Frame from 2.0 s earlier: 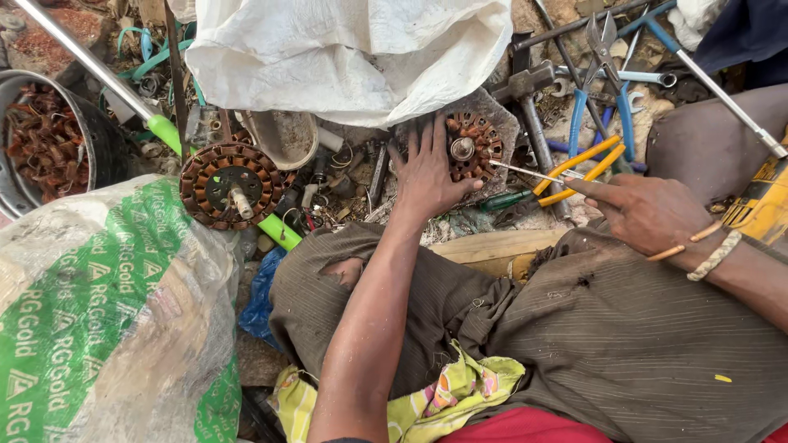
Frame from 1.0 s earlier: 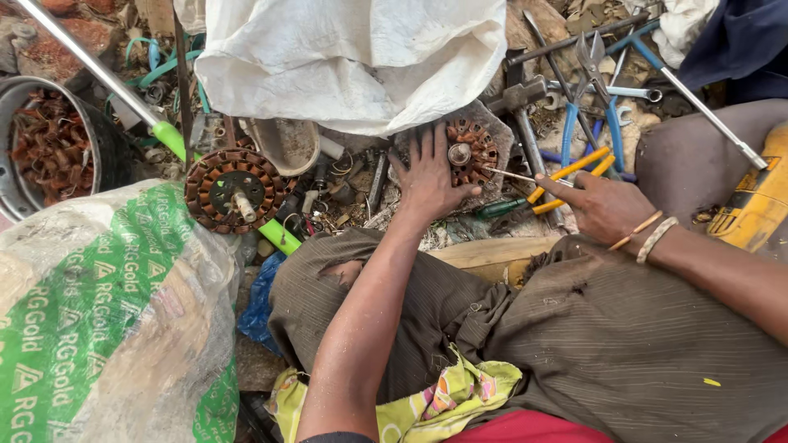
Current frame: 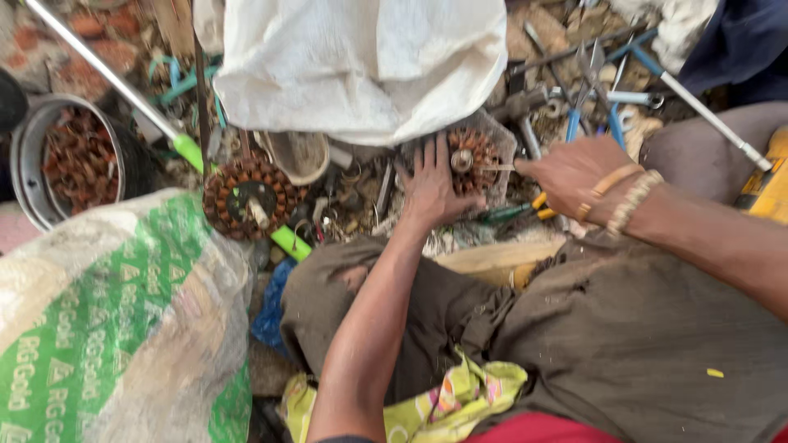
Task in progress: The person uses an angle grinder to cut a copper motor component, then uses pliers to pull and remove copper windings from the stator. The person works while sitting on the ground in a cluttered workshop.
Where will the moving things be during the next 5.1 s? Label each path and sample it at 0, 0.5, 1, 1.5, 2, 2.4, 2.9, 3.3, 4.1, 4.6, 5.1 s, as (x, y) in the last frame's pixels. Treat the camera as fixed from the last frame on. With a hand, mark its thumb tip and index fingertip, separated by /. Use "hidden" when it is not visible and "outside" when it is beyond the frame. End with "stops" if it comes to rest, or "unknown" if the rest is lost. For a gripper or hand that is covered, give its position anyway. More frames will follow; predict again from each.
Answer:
round motor stator with cut copper windings: (467, 161) (468, 158) (464, 159) (459, 160) (457, 146) (472, 166) (475, 163) (475, 164) (480, 170) (479, 164) (479, 155)
screwdriver with amber handle: (536, 169) (556, 194) (541, 167) (544, 196) (534, 161) (547, 201) (570, 202) (556, 205) (569, 216) (551, 199) (552, 181)
left hand: (486, 203)/(438, 131) (482, 199)/(436, 122) (489, 193)/(433, 133) (473, 209)/(442, 124) (483, 194)/(431, 116) (492, 208)/(459, 134) (499, 206)/(451, 136) (490, 213)/(460, 131) (491, 222)/(463, 133) (489, 216)/(460, 133) (497, 204)/(465, 153)
right hand: (555, 177)/(531, 166) (586, 210)/(544, 184) (561, 176)/(528, 159) (567, 206)/(531, 180) (565, 179)/(529, 160) (578, 225)/(533, 187) (598, 229)/(571, 196) (583, 227)/(548, 193) (602, 241)/(564, 204) (587, 225)/(543, 192) (584, 211)/(542, 175)

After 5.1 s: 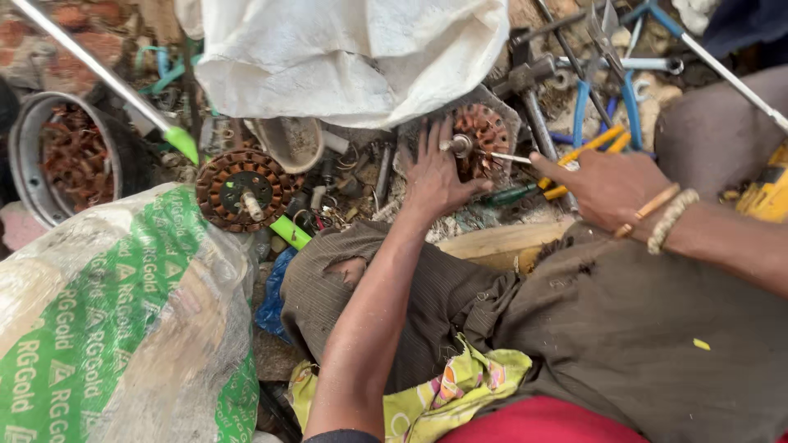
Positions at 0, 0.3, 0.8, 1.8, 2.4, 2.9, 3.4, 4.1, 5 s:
screwdriver with amber handle: (550, 165) (555, 170) (540, 139) (538, 150) (557, 193) (564, 177) (661, 99) (627, 127) (627, 127)
yellow-handled pliers: (564, 174) (564, 174) (564, 174) (564, 174) (564, 174) (564, 174) (564, 174) (571, 168) (582, 153)
left hand: (496, 191)/(461, 140) (500, 181)/(458, 116) (504, 181)/(458, 110) (496, 185)/(461, 112) (496, 187)/(455, 109) (496, 185)/(454, 111) (471, 168)/(481, 150) (475, 171)/(469, 167) (478, 179)/(475, 168)
right hand: (584, 194)/(540, 158) (589, 195)/(547, 162) (566, 157)/(536, 142) (567, 163)/(535, 152) (576, 214)/(543, 182) (597, 207)/(560, 169) (637, 126)/(640, 102) (575, 182)/(586, 179) (580, 163)/(546, 137)

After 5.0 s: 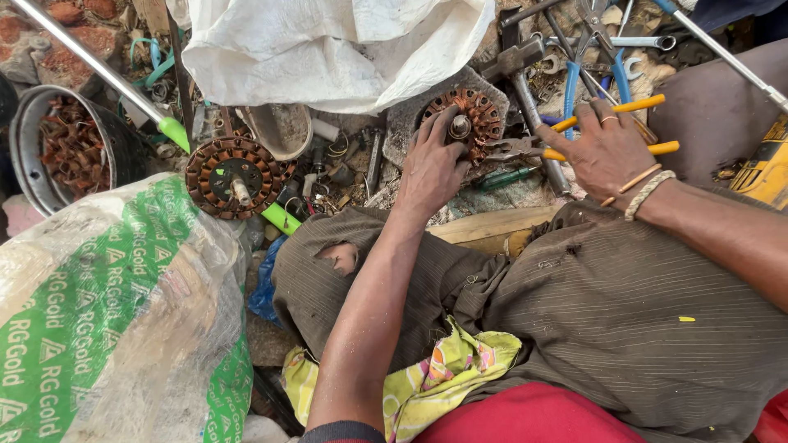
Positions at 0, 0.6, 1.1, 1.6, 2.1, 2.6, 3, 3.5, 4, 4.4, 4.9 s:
round motor stator with cut copper windings: (462, 126) (466, 126) (462, 125) (465, 127) (464, 131) (451, 142) (451, 142) (451, 142) (452, 134) stops
yellow-handled pliers: (569, 139) (556, 181) (549, 181) (545, 180) (545, 170) (523, 191) (544, 183) (555, 140) (550, 125) (548, 124) (544, 148)
small copper wire coil: hidden hidden hidden (475, 158) (465, 188) hidden hidden hidden hidden hidden hidden
left hand: (468, 168)/(465, 157) (464, 167)/(463, 160) (467, 173)/(467, 162) (458, 172)/(459, 153) (453, 161)/(462, 151) (477, 162)/(463, 166) outside (419, 186)/(384, 148) (443, 177)/(413, 110) (444, 173)/(416, 113) (450, 169)/(416, 113)
right hand: (570, 151)/(536, 124) (545, 184)/(540, 181) (540, 182)/(533, 184) (532, 204)/(553, 199) (541, 165)/(559, 155) (518, 198)/(530, 183) (552, 190)/(550, 180) (557, 150)/(558, 130) (567, 139)/(529, 108) (561, 131)/(522, 109) (551, 156)/(538, 134)

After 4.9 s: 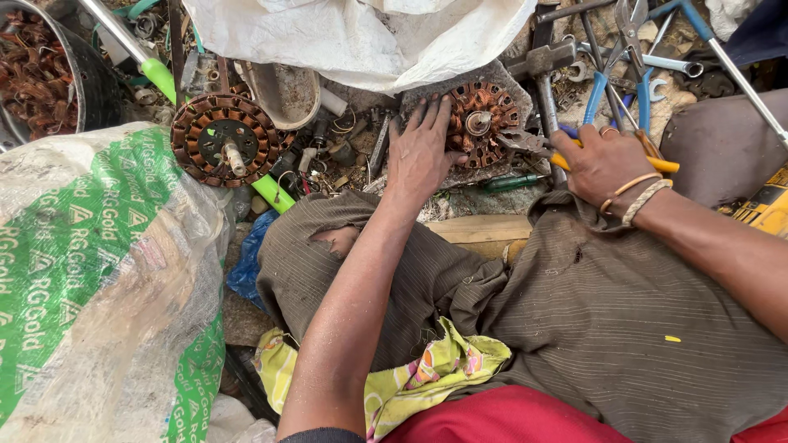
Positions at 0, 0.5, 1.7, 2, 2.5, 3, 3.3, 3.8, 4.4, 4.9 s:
yellow-handled pliers: (574, 155) (563, 182) (567, 141) (556, 161) (553, 176) (664, 126) (599, 140) (584, 105) (589, 86) (564, 149)
small copper wire coil: hidden hidden hidden hidden hidden hidden hidden hidden (513, 119) (496, 129)
left hand: (467, 160)/(442, 93) (465, 159)/(442, 94) (421, 113)/(427, 158) (427, 117)/(431, 160) (328, 88)/(354, 121) unknown
right hand: (571, 162)/(563, 137) (546, 186)/(550, 196) (565, 147)/(536, 124) (540, 172)/(551, 166) (543, 191)/(540, 160) (607, 137)/(605, 121) (594, 153)/(591, 118) (599, 115)/(546, 90) (584, 85)/(550, 72) (557, 155)/(560, 150)

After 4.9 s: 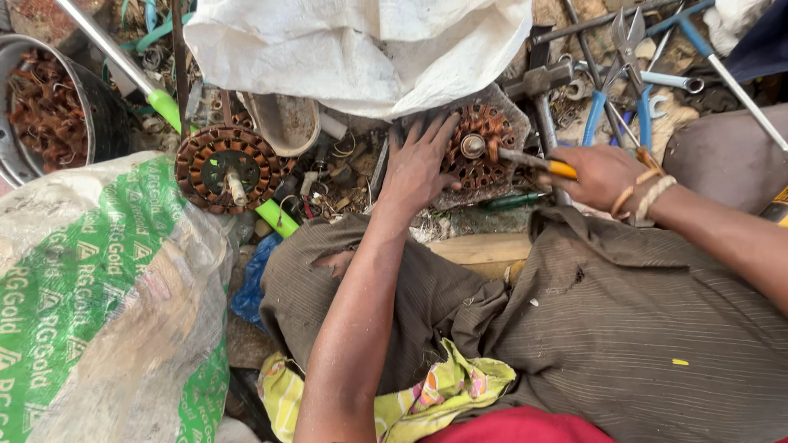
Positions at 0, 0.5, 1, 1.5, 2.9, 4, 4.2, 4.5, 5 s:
round motor stator with cut copper windings: (477, 146) (469, 143) (478, 145) (482, 149) (476, 151) (465, 160) (465, 160) (465, 160) (473, 149)
yellow-handled pliers: (560, 169) (548, 212) (609, 142) (600, 136) (579, 174) (603, 143) (645, 133) (582, 156) (579, 121)
small copper wire coil: hidden hidden hidden (514, 150) (505, 186) hidden hidden hidden hidden
left hand: (456, 184)/(454, 108) (487, 177)/(470, 173) (499, 155)/(474, 140) (481, 161)/(460, 128) (431, 150)/(434, 148) unknown
right hand: (553, 175)/(556, 170) (539, 228)/(543, 214) (602, 157)/(596, 131) (605, 147)/(578, 116) (577, 188)/(570, 163) (605, 172)/(588, 168) (613, 138)/(600, 141) (570, 167)/(577, 138) (577, 130)/(541, 110)

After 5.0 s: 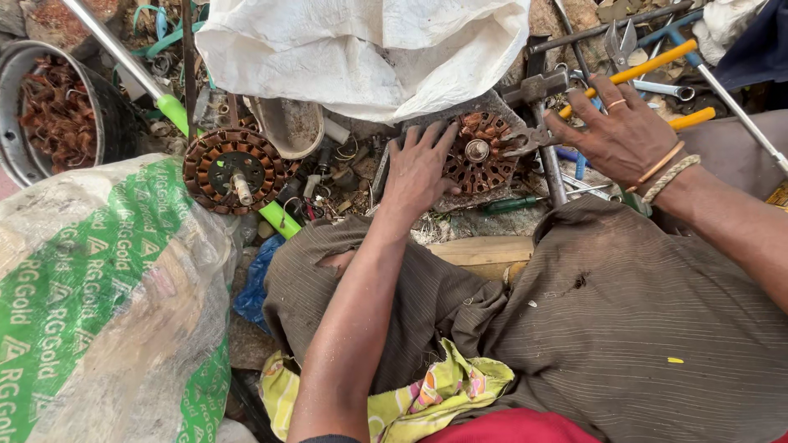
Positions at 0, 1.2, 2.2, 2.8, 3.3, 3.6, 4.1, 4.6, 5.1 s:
round motor stator with cut copper windings: (478, 151) (481, 150) (500, 147) (475, 147) (472, 145) (474, 146) (470, 141) stops
yellow-handled pliers: (584, 124) (583, 174) (631, 144) (587, 139) (580, 107) (577, 101) (571, 144) (520, 181) (567, 87)
small copper wire coil: (500, 145) (518, 153) hidden hidden hidden hidden hidden hidden hidden
small copper wire coil: hidden hidden hidden hidden (495, 131) (500, 133) (519, 113) hidden hidden
left hand: (455, 193)/(451, 121) (456, 184)/(454, 120) (47, 32)/(35, 52) (477, 189)/(444, 114) (450, 181)/(456, 104) (454, 170)/(457, 106) (470, 187)/(455, 95) (443, 112)/(439, 142) (443, 172)/(415, 130)
right hand: (581, 133)/(545, 113) (593, 185)/(576, 153) (621, 159)/(608, 143) (593, 145)/(577, 112) (579, 115)/(538, 97) (573, 107)/(532, 95) (547, 156)/(558, 159) (513, 197)/(501, 162) (560, 93)/(529, 78)

